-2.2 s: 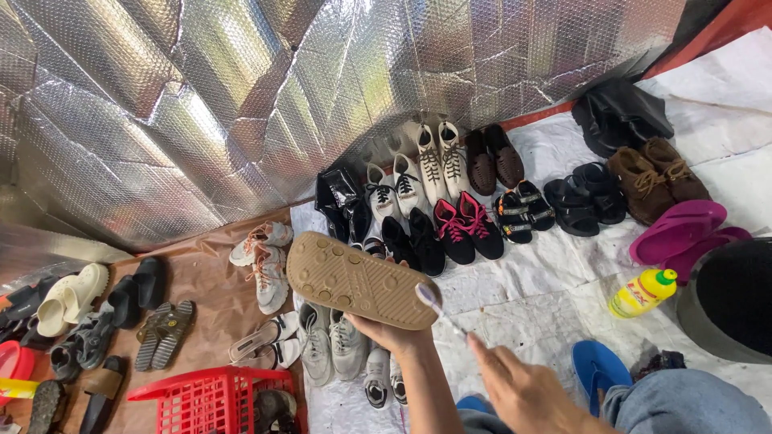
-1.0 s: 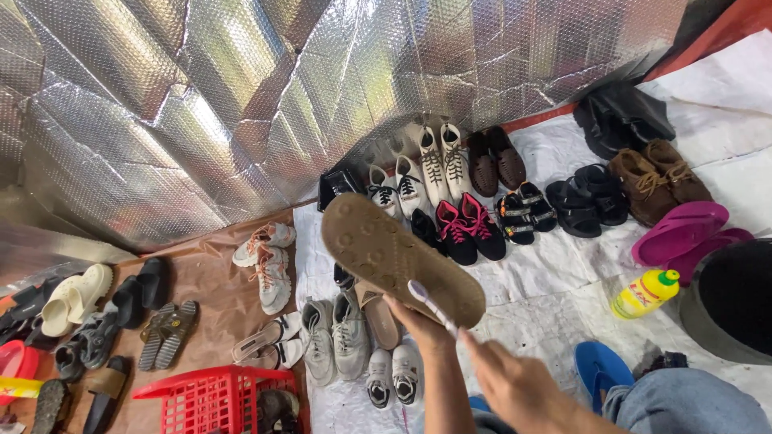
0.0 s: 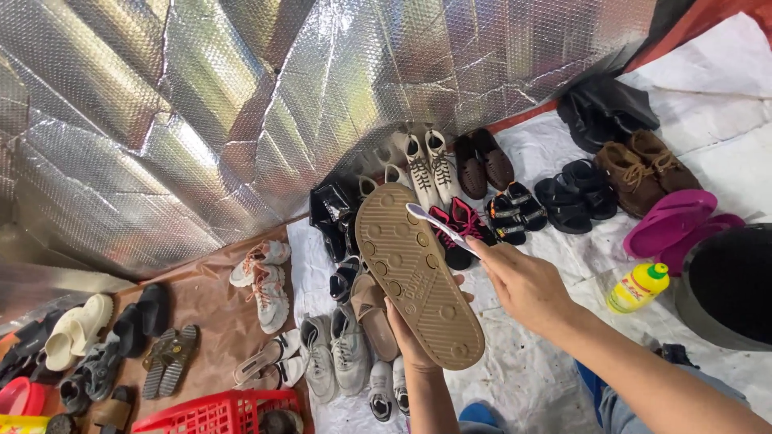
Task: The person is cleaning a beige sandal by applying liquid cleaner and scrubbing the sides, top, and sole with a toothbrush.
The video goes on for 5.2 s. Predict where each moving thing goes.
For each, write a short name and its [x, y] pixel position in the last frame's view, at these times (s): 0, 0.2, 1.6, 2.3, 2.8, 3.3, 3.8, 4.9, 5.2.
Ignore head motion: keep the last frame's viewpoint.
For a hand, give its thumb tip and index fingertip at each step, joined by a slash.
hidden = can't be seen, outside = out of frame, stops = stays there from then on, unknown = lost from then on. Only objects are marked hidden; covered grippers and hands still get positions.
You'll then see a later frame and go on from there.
beige slide sandal: [417, 275] [407, 276] [416, 272] [418, 269] [412, 267] [369, 278] [375, 282] [415, 268] [430, 253]
white and purple toothbrush: [443, 228] [435, 264] [461, 312] [451, 250] [443, 279] [440, 316] [469, 293] [500, 265] [514, 260]
left hand: [390, 297]/[421, 261] [381, 298]/[407, 261] [389, 292]/[423, 258] [390, 293]/[418, 261] [387, 294]/[408, 265] [364, 301]/[383, 265] [357, 303]/[374, 264] [389, 284]/[421, 251] [409, 282]/[435, 267]
right hand: [489, 269]/[470, 238] [490, 293]/[465, 267] [519, 308]/[489, 307] [505, 287]/[479, 262] [500, 306]/[469, 287] [498, 350]/[472, 318] [523, 318]/[486, 292] [475, 325]/[488, 312] [487, 312]/[505, 299]

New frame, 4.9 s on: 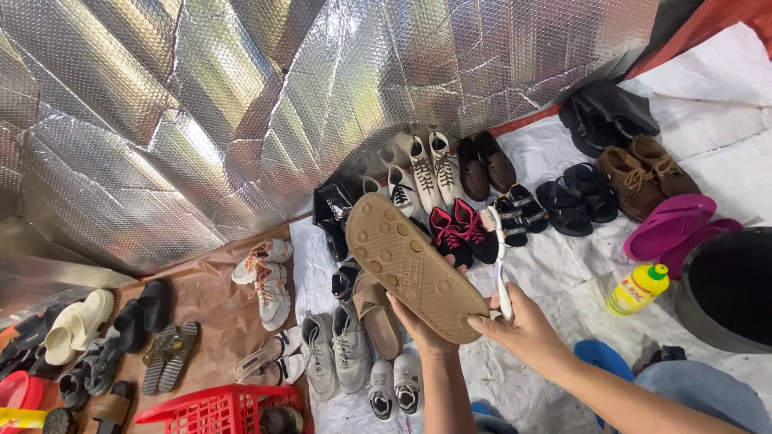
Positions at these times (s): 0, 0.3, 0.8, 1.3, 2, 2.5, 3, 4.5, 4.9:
beige slide sandal: [416, 268] [432, 254] [425, 263] [442, 270] [434, 271] [394, 272] [399, 276] [399, 290] [423, 292]
white and purple toothbrush: [501, 265] [514, 260] [475, 310] [458, 265] [439, 264] [456, 306] [482, 285] [546, 270] [629, 301]
left hand: [390, 283]/[422, 251] [410, 281]/[436, 267] [432, 285]/[423, 258] [457, 300]/[424, 260] [447, 300]/[416, 260] [402, 293]/[395, 261] [388, 296]/[403, 266] [383, 303]/[399, 278] [404, 297]/[416, 280]
right hand: [476, 324]/[489, 311] [487, 311]/[505, 299] [487, 330]/[496, 314] [505, 296]/[482, 267] [492, 285]/[463, 261] [516, 328]/[484, 305] [540, 325]/[505, 290] [604, 296]/[571, 277] [666, 339]/[638, 311]

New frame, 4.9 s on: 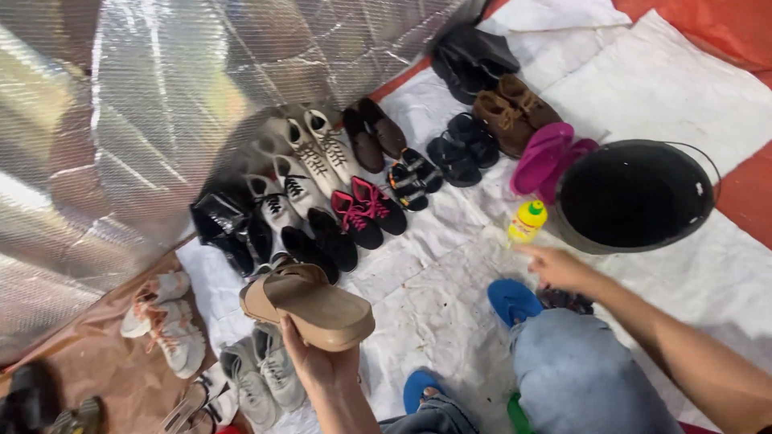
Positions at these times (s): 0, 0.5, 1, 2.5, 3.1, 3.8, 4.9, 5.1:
beige slide sandal: [306, 307] [324, 317] [335, 323] [318, 302] [290, 269] [269, 296] [261, 298] [262, 306]
white and purple toothbrush: [507, 244] [502, 263] [490, 258] stops
dark patterned cloth: [564, 300] [564, 300] [564, 300] [186, 308] [250, 381] [275, 422] [275, 367] [329, 367]
right hand: [538, 269]/[514, 250] [508, 287]/[501, 270] [536, 299]/[520, 277] [270, 288]/[242, 276] [324, 363]/[288, 359] [351, 404]/[319, 407] [332, 344]/[303, 361] [368, 342]/[349, 352]

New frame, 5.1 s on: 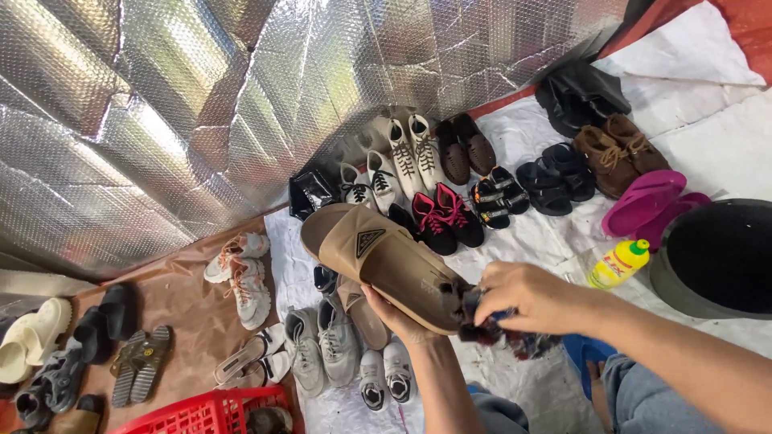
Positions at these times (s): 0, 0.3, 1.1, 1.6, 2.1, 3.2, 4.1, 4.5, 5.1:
beige slide sandal: [386, 265] [412, 258] [388, 268] [417, 225] [404, 251] [442, 242] [413, 249] [463, 249] [510, 262]
dark patterned cloth: [497, 321] [480, 251] [509, 317] [497, 224] [479, 243] [455, 238] [538, 284] [525, 226] [578, 198]
left hand: [380, 277]/[406, 252] [385, 275]/[410, 248] [364, 280]/[381, 245] [453, 260]/[421, 247] [425, 266]/[408, 249] [446, 257]/[435, 242] [404, 264]/[427, 245] [495, 282]/[460, 246] [523, 328]/[494, 275]
right hand: [495, 321]/[479, 324] [485, 257]/[459, 242] [474, 285]/[468, 278] [477, 259]/[488, 239] [474, 272]/[471, 251] [472, 261]/[447, 252] [513, 262]/[497, 262] [529, 213]/[529, 191] [571, 178]/[582, 158]

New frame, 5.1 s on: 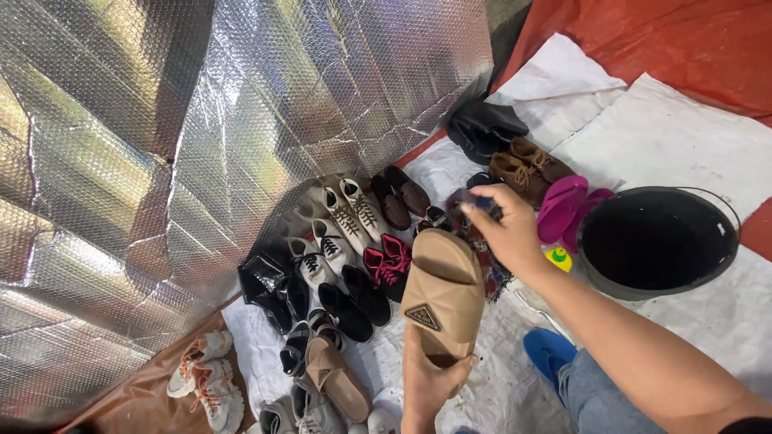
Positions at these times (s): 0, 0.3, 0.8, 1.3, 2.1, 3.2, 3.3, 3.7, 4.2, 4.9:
beige slide sandal: [443, 299] [444, 310] [421, 305] [400, 293] [401, 320] [396, 323] [385, 322] [371, 307] [417, 304] [369, 299]
dark patterned cloth: [478, 229] [439, 246] [424, 254] [432, 244] [457, 240] [395, 258] [390, 272] [435, 360] [401, 283] [487, 340]
left hand: [469, 362]/[432, 315] [453, 360]/[404, 316] [428, 346]/[384, 323] [416, 335]/[366, 322] [403, 358]/[416, 322] [391, 365]/[405, 337] [378, 358]/[392, 329] [356, 328]/[366, 294] [395, 322]/[416, 296] [368, 322]/[371, 291]
right hand: [467, 213]/[470, 194] [433, 274]/[419, 255] [429, 261]/[416, 236] [427, 255]/[423, 219] [472, 207]/[471, 186] [400, 271]/[397, 253] [398, 291]/[393, 274] [454, 358]/[422, 352] [412, 299]/[389, 278] [441, 334]/[438, 322]

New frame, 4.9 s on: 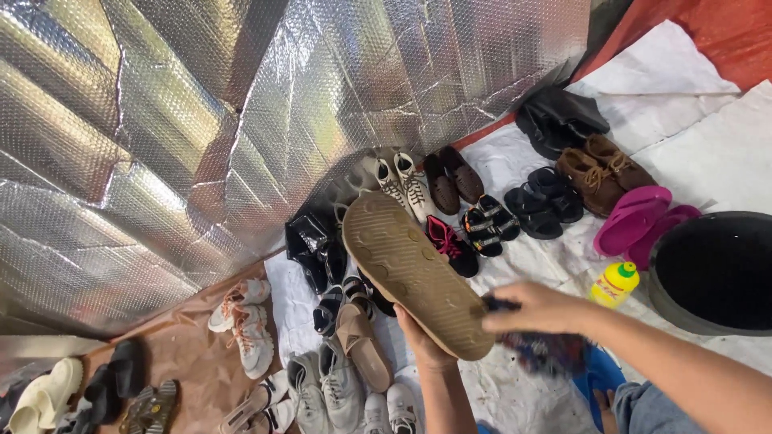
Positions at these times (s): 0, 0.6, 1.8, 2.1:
beige slide sandal: [416, 275] [430, 271] [466, 278] [457, 276]
dark patterned cloth: [534, 341] [548, 326] [534, 234] [440, 285]
left hand: [412, 297]/[418, 267] [395, 303]/[379, 275] [477, 348]/[444, 302] [465, 344]/[427, 314]
right hand: [486, 325]/[482, 312] [505, 316]/[504, 290] [526, 223]/[540, 183] [441, 301]/[432, 297]

